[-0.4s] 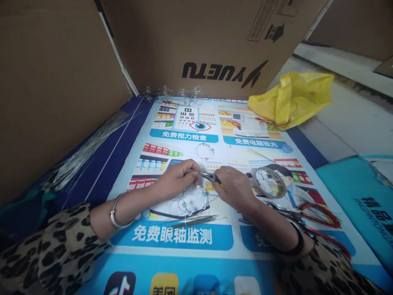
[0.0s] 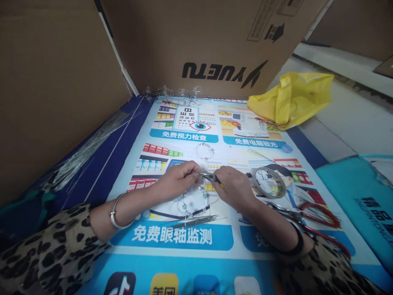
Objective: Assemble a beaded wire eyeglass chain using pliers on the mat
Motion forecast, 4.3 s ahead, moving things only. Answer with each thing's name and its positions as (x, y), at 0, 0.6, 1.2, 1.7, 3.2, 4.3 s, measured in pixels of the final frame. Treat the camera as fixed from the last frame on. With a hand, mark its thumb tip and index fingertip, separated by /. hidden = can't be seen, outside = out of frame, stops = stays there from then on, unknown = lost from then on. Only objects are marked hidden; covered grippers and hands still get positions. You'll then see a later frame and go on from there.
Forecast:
left hand: (197, 176)/(201, 180) (198, 173)/(200, 175) (200, 185)/(202, 178) (200, 185)/(199, 185) (198, 190)/(201, 192) (197, 190)/(202, 191)

